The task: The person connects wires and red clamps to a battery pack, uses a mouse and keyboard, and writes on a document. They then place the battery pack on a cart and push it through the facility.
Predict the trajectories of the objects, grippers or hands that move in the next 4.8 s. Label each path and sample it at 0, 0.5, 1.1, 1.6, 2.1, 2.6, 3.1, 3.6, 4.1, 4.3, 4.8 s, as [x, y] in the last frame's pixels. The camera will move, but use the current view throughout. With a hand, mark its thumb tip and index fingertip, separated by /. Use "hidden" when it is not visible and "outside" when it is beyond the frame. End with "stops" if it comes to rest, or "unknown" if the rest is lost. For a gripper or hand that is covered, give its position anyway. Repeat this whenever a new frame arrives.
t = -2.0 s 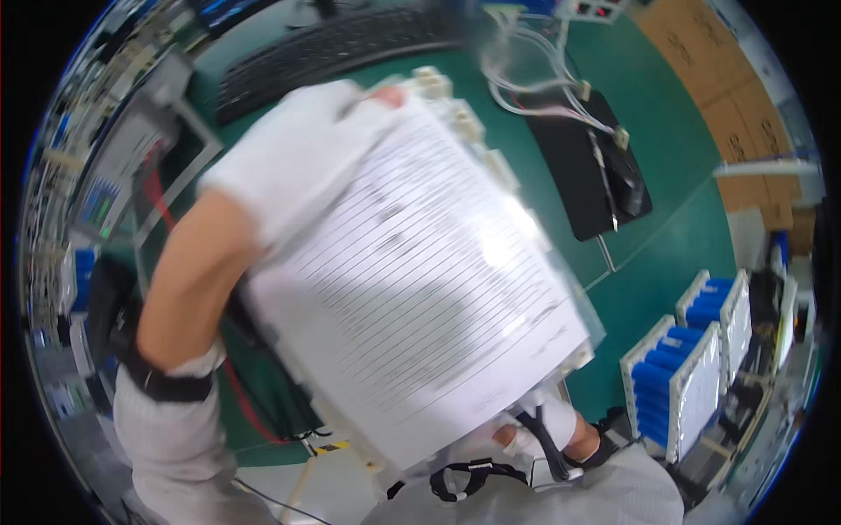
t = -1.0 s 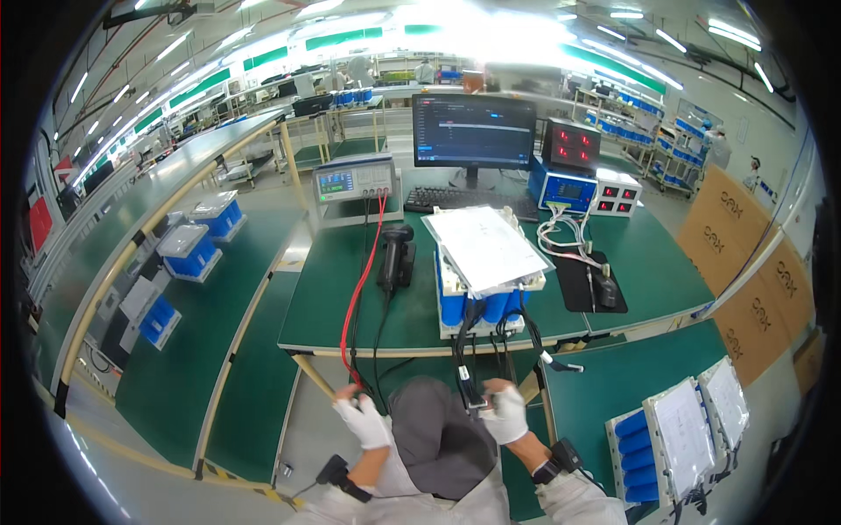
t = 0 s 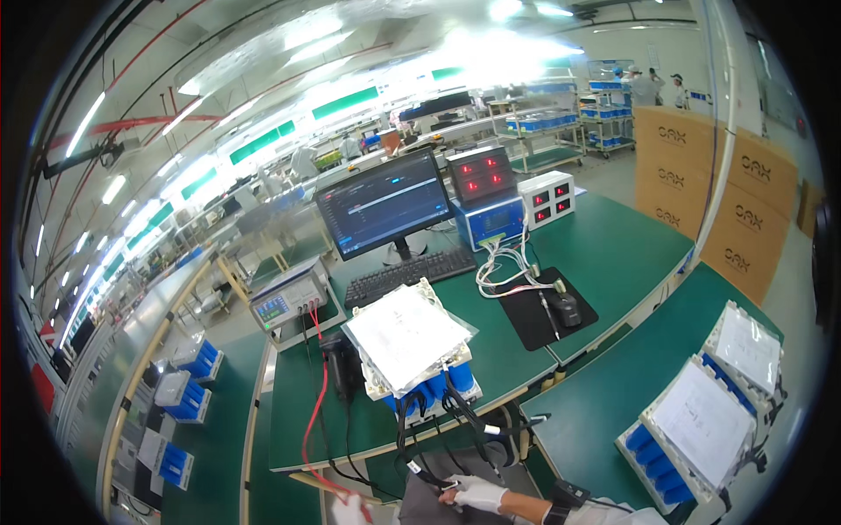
red test clamp with lead: [360, 507] [381, 385] [339, 373] [356, 367] stops
black test clamp with lead: hidden hidden hidden hidden [346, 473] [369, 508] [410, 499] [419, 499] stops
thin black wire with terminal: [452, 459] [452, 460] [458, 460] [455, 456] hidden hidden hidden hidden hidden hidden [470, 453]
left hand: [355, 493]/[353, 493] [409, 394]/[377, 365] [315, 352]/[338, 369] [387, 361]/[374, 354] [354, 473]/[339, 469] [370, 502]/[374, 504] [416, 496]/[418, 491] [421, 498]/[425, 490] [421, 499]/[426, 490] [405, 505]/[409, 497] [398, 489]/[408, 489]
right hand: [450, 495]/[441, 492] [458, 497]/[449, 492] [464, 494]/[456, 490] [460, 489]/[456, 488] [471, 485]/[466, 485] [465, 490]/[465, 495] [467, 490]/[469, 497] [460, 503]/[450, 505] [447, 505]/[444, 516] [440, 522]/[431, 515] [455, 483]/[457, 487]

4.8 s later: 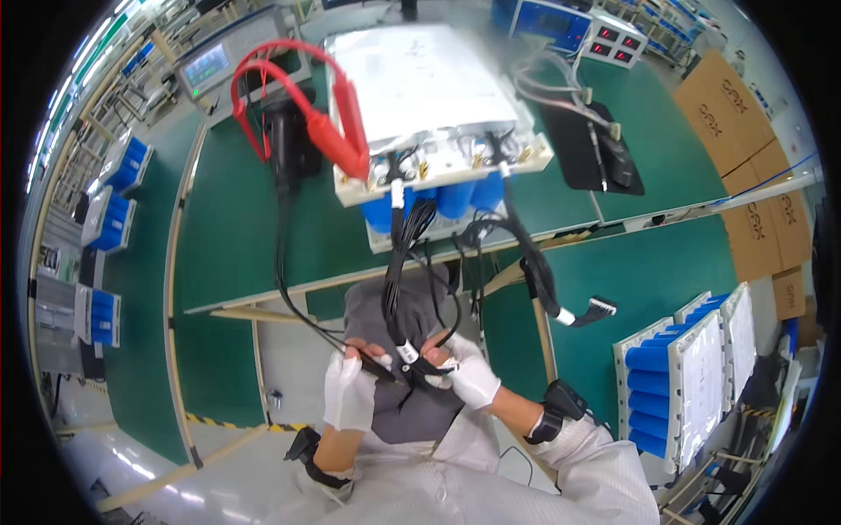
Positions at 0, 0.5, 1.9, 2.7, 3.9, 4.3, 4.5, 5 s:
black test clamp with lead: [374, 366] [380, 366] hidden hidden hidden hidden hidden [329, 373]
thin black wire with terminal: [453, 308] [451, 311] hidden hidden hidden hidden hidden [404, 318]
left hand: [350, 347]/[362, 346] [353, 346]/[365, 344] [367, 335]/[372, 327] [373, 341]/[379, 331] [361, 350]/[377, 341] [357, 348]/[382, 355] [347, 356]/[370, 373] [300, 349]/[324, 351]
right hand: [428, 350]/[427, 353] [426, 359]/[423, 363] [609, 139]/[616, 130] [601, 169]/[613, 151] [527, 287]/[525, 281] [419, 379]/[410, 385] [414, 380]/[405, 389] [440, 366]/[437, 380]

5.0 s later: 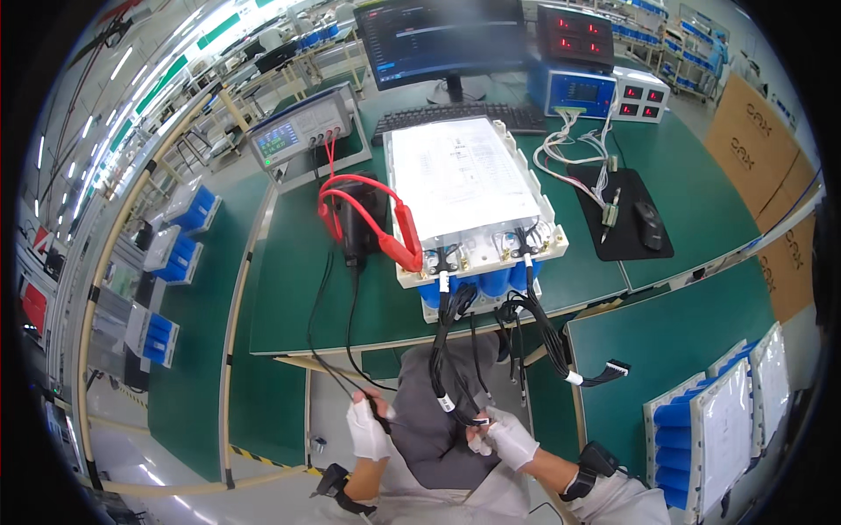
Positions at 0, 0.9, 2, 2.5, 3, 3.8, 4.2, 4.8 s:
red test clamp with lead: [405, 245] [405, 245] [405, 245] [405, 245] [405, 245] [438, 240] [448, 234] [448, 234]
black test clamp with lead: [378, 415] [358, 403] [358, 403] [358, 403] hidden hidden hidden hidden
thin black wire with terminal: [452, 374] [400, 373] [398, 368] [401, 368] [431, 362] [431, 362] [431, 362] hidden
left hand: [355, 393]/[376, 397] [440, 412]/[438, 410] [438, 409]/[429, 409] [452, 409]/[442, 411] [355, 354]/[358, 339] [380, 195]/[424, 210] [382, 251]/[375, 222] [333, 361]/[326, 359]
right hand: [480, 418]/[476, 430] [478, 441]/[456, 421] [472, 430]/[463, 418] [471, 428]/[465, 419] [482, 403]/[479, 396] [476, 397]/[470, 403] [478, 406]/[467, 410] [478, 404]/[473, 416]

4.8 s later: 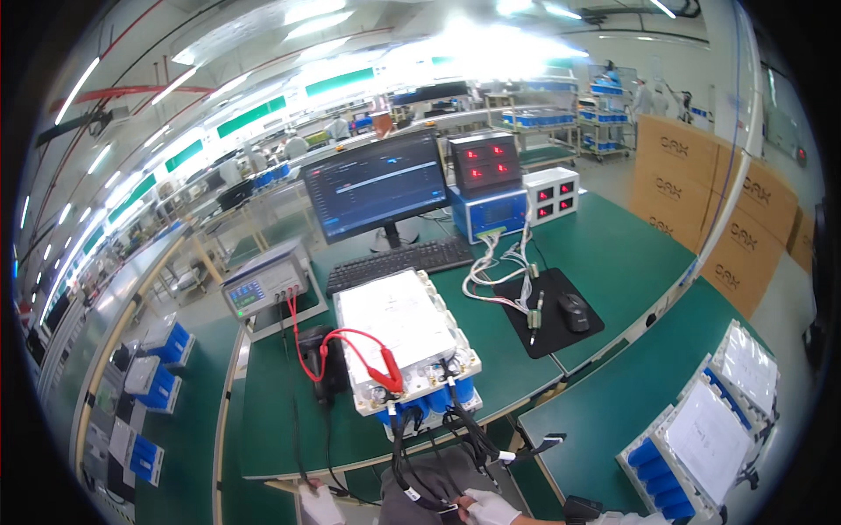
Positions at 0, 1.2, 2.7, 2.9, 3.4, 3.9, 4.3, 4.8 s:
left hand: [322, 486]/[315, 484] [405, 515]/[408, 506] [389, 506]/[397, 499] [397, 502]/[402, 497] [402, 501]/[404, 497] [401, 501]/[403, 496] [410, 504]/[411, 497] [408, 503]/[410, 495]
right hand: [459, 500]/[457, 510] [453, 523]/outside [562, 379]/[566, 371] [566, 317]/[583, 296] [558, 326]/[567, 301] [561, 323]/[567, 300] stops

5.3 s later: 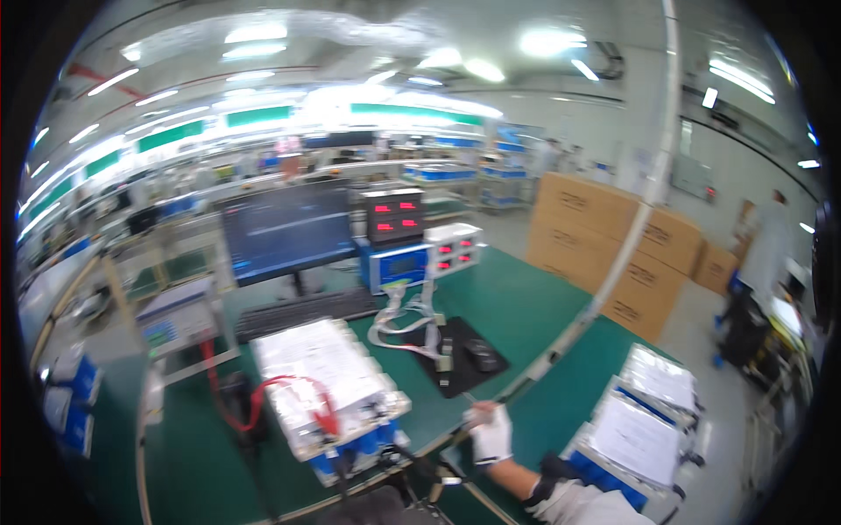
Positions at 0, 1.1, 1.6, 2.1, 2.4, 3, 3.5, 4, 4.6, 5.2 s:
thin black wire with terminal: hidden hidden hidden hidden hidden [349, 517] [348, 514] [349, 513] [348, 521] [368, 508]
thin black wire with terminal: hidden hidden hidden hidden hidden [360, 518] [341, 518] [349, 516] [369, 511] [373, 506]
left hand: outside outside outside outside outside outside outside outside outside [282, 460]/[285, 443]
right hand: [473, 421]/[477, 409] outside outside outside outside outside outside outside [425, 521]/[422, 509] outside/[410, 512]

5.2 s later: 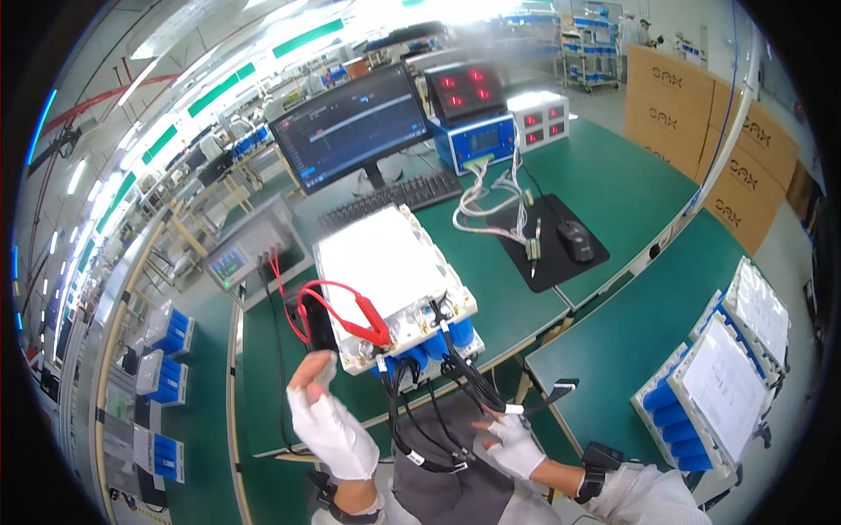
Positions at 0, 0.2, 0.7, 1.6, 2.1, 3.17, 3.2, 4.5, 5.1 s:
red test clamp with lead: [371, 325] [371, 328] [397, 317] [416, 306] stops
black test clamp with lead: hidden hidden hidden hidden hidden [436, 467] [437, 470] [455, 479] [432, 473]
thin black wire with terminal: hidden hidden [475, 412] [473, 408] [474, 414] [467, 424] [468, 427] [499, 410] [477, 421]
left hand: [311, 383]/[321, 362] [335, 305]/[371, 289] [349, 279]/[383, 292] [304, 450]/[284, 447] [337, 471]/[338, 469] [420, 463]/[428, 454] [419, 463]/[427, 455] [415, 466]/[422, 461] [400, 464]/[409, 460]
right hand: [487, 443]/[477, 426] [482, 443]/[476, 425] [481, 433]/[476, 436] [484, 440]/[474, 445] [480, 448]/[469, 454] [476, 463]/[472, 473] [475, 463]/[471, 472] [481, 458]/[475, 465] [528, 387]/[527, 376]

